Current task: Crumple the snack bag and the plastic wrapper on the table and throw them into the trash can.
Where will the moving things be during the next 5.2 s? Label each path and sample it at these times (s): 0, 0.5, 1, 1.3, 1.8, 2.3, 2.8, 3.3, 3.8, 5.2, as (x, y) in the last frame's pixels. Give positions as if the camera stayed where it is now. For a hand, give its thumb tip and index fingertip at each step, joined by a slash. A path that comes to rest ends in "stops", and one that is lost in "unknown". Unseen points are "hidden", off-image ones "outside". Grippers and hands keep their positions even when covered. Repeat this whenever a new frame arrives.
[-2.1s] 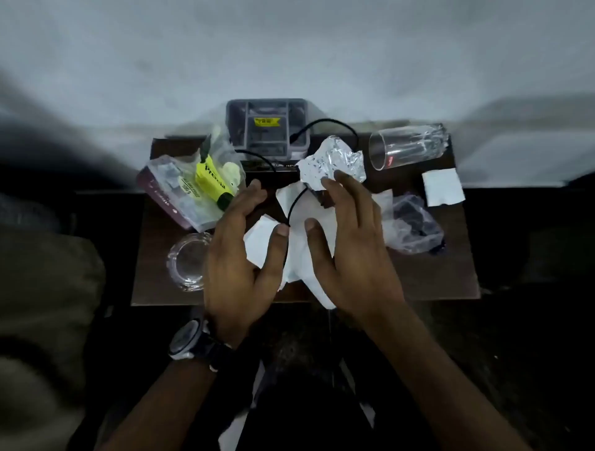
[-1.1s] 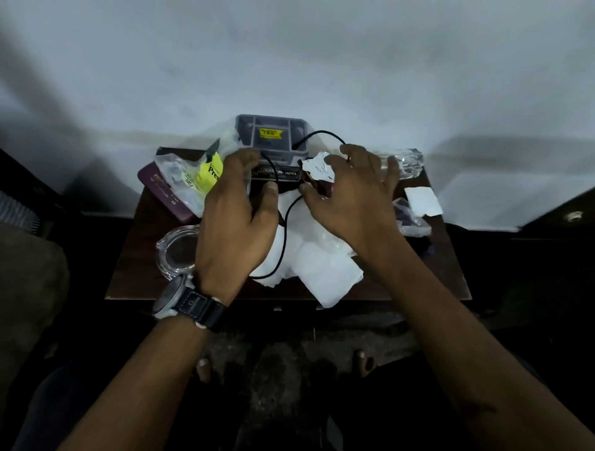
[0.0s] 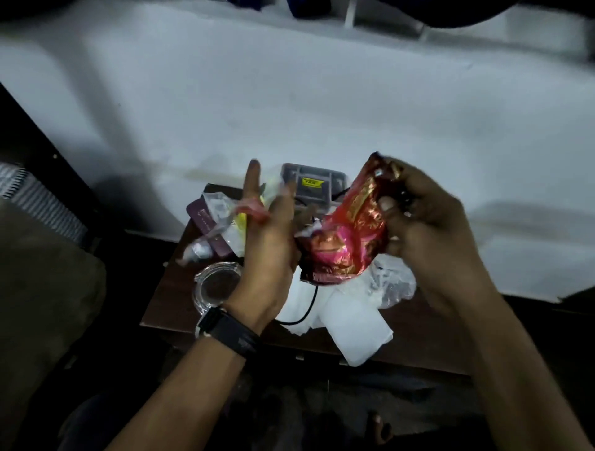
red foil snack bag: (351, 228) (331, 242) (321, 214) (277, 221) (290, 223) (303, 225) hidden hidden hidden (176, 218)
clear plastic wrapper: (386, 279) (386, 279) (386, 279) (386, 279) (382, 269) (382, 231) (325, 231) (354, 252) (334, 248) (174, 267)
left hand: (296, 190)/(269, 157) (314, 203)/(333, 212) (343, 232)/(286, 169) (297, 220)/(267, 171) (317, 214)/(291, 191) (335, 204)/(302, 186) (327, 242)/(286, 184) (351, 267)/(332, 184) (363, 230)/(318, 167) (176, 209)/(147, 196)
right hand: (382, 201)/(375, 161) (340, 210)/(323, 213) (319, 243)/(322, 209) (303, 264)/(335, 198) (353, 293)/(383, 234) (384, 247)/(379, 206) (320, 281)/(334, 220) (333, 232)/(309, 238) (328, 261)/(308, 255) (207, 247)/(268, 209)

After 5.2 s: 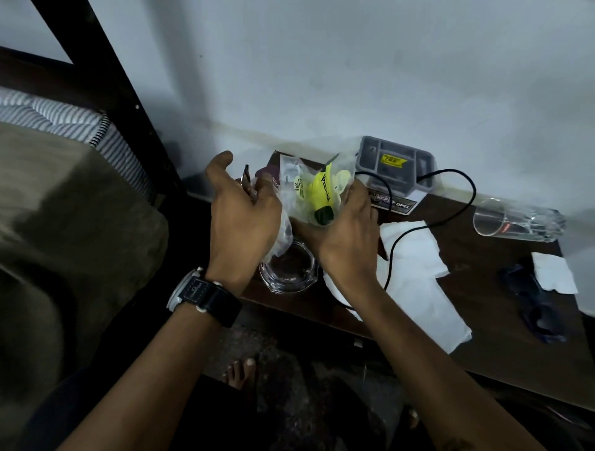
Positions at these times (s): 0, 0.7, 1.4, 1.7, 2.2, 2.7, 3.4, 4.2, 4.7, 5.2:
red foil snack bag: (247, 184) (250, 186) hidden hidden hidden hidden hidden hidden hidden (517, 275)
clear plastic wrapper: (282, 237) (282, 236) (401, 191) (423, 202) (506, 212) (571, 248) (550, 250) (527, 234) hidden hidden
plastic bag with yellow label: (316, 191) (320, 181) (437, 203) (483, 240) (527, 262) (549, 281) (579, 308) (558, 290) (568, 254) outside
small white paper piece: (554, 272) (554, 272) (554, 272) (554, 272) (554, 272) (554, 272) (578, 263) outside (508, 220) (528, 228)
left hand: (261, 174)/(231, 156) (265, 179)/(235, 164) (459, 197)/(380, 148) (424, 218)/(404, 145) (495, 204)/(447, 153) (552, 246)/(549, 171) (528, 232)/(519, 172) (528, 227)/(496, 182) (515, 183)/(481, 177) (541, 201)/(571, 238)
right hand: (285, 218)/(348, 185) (326, 204)/(330, 185) (431, 245)/(409, 235) (481, 234)/(509, 211) (475, 244)/(492, 198) (498, 245)/(468, 240) (558, 249)/(555, 218) outside (501, 269)/(527, 220) (514, 300)/(526, 235)

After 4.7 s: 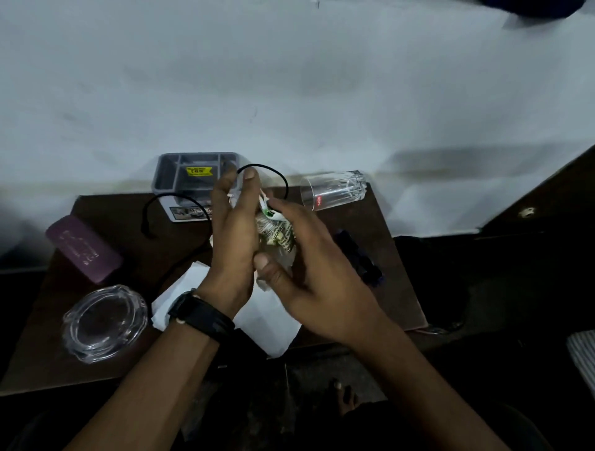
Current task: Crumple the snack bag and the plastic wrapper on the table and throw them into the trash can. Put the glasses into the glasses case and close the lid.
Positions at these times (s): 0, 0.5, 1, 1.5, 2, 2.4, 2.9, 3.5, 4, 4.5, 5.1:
red foil snack bag: hidden (294, 252) (402, 217) (449, 250) hidden hidden hidden hidden hidden hidden hidden
plastic bag with yellow label: (277, 232) (300, 223) (429, 226) (461, 251) hidden hidden hidden hidden hidden hidden hidden
small white paper piece: (267, 206) (291, 207) hidden hidden hidden hidden hidden hidden hidden hidden hidden
maroon glasses case: (84, 248) (84, 248) (84, 248) (84, 248) (84, 248) (84, 248) (84, 248) (84, 248) (79, 247) (74, 245) (77, 212)
left hand: (253, 172)/(247, 171) (286, 180)/(318, 205) (396, 193)/(403, 183) (448, 309)/(445, 287) (437, 300)/(438, 276) (440, 300)/(440, 274) (434, 299)/(453, 273) (265, 242)/(271, 217) (81, 219)/(85, 207) (9, 268)/(21, 243) (24, 209)/outside
right hand: (261, 258)/(271, 204) (309, 273)/(287, 215) (420, 239)/(415, 196) (456, 260)/(458, 234) (394, 285)/(390, 264) (394, 289)/(394, 267) (453, 262)/(440, 246) (342, 223)/(331, 214) (252, 226)/(240, 221) (52, 262)/(75, 235) (56, 238)/(41, 208)

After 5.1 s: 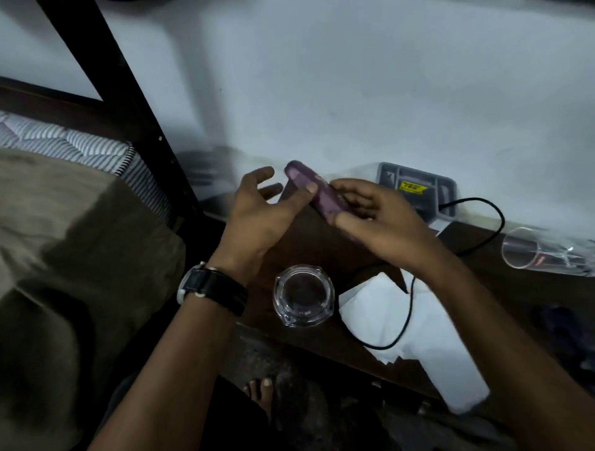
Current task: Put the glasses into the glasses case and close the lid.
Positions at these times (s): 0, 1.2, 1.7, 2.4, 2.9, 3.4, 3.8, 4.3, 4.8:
maroon glasses case: (319, 195) (563, 262) (561, 268) (507, 239) (499, 254) (509, 258) (502, 255) (508, 236) (508, 248)
blue sunglasses: (567, 337) (567, 337) (567, 337) (572, 347) (573, 332) (476, 272) (463, 269) (472, 249) hidden
left hand: (313, 186)/(278, 172) (533, 260)/(499, 226) (478, 283)/(506, 214) (435, 185)/(458, 206) (449, 206)/(454, 225) (468, 216)/(483, 241) (468, 217)/(477, 241) (448, 208)/(469, 214) (470, 222)/(453, 216)
right hand: (331, 219)/(325, 189) (536, 277)/(528, 239) (582, 243)/(579, 287) (568, 325)/(592, 324) outside (513, 276)/(496, 252) (497, 274)/(483, 253) (592, 229)/(528, 230) (541, 245)/(543, 227)

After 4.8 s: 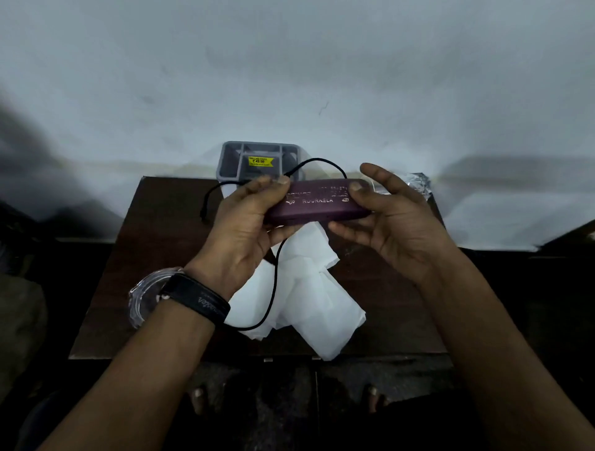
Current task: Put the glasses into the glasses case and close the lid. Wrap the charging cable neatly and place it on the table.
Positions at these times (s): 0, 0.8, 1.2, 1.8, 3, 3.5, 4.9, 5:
maroon glasses case: (318, 201) (301, 194) (224, 203) (142, 186) (165, 189) stops
black charging cable: (277, 256) (277, 256) (277, 256) (277, 256) (277, 256) (277, 256) (269, 211) (271, 204)
left hand: (288, 184)/(281, 182) (273, 181)/(256, 176) (192, 185)/(181, 181) (105, 205)/(83, 198) (232, 231)/(226, 217) (181, 214)/(194, 195) (252, 246)/(243, 221) (241, 239)/(235, 221)
right hand: (348, 191)/(355, 173) (335, 191)/(341, 171) (243, 232)/(244, 180) (175, 203)/(176, 177) (338, 222)/(335, 212) (258, 214)/(271, 200) (281, 132)/(278, 124) (284, 124)/(283, 114)

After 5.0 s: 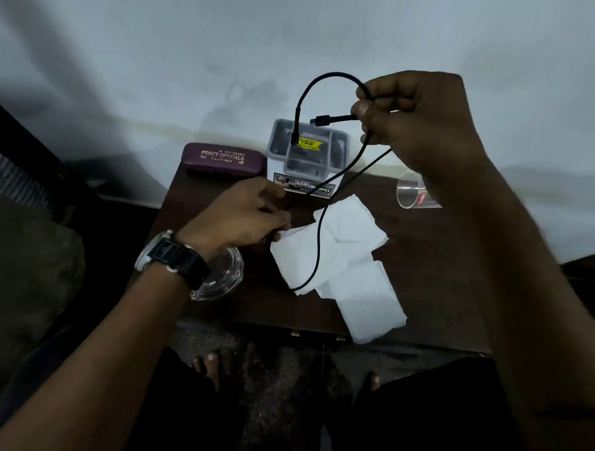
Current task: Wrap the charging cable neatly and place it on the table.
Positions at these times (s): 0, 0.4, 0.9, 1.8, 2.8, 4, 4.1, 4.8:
black charging cable: (335, 186) (391, 136) hidden hidden hidden hidden hidden hidden
left hand: (290, 217)/(285, 198) (270, 165)/(254, 137) unknown
right hand: (359, 108)/(359, 98) (412, 29)/(410, 0) unknown

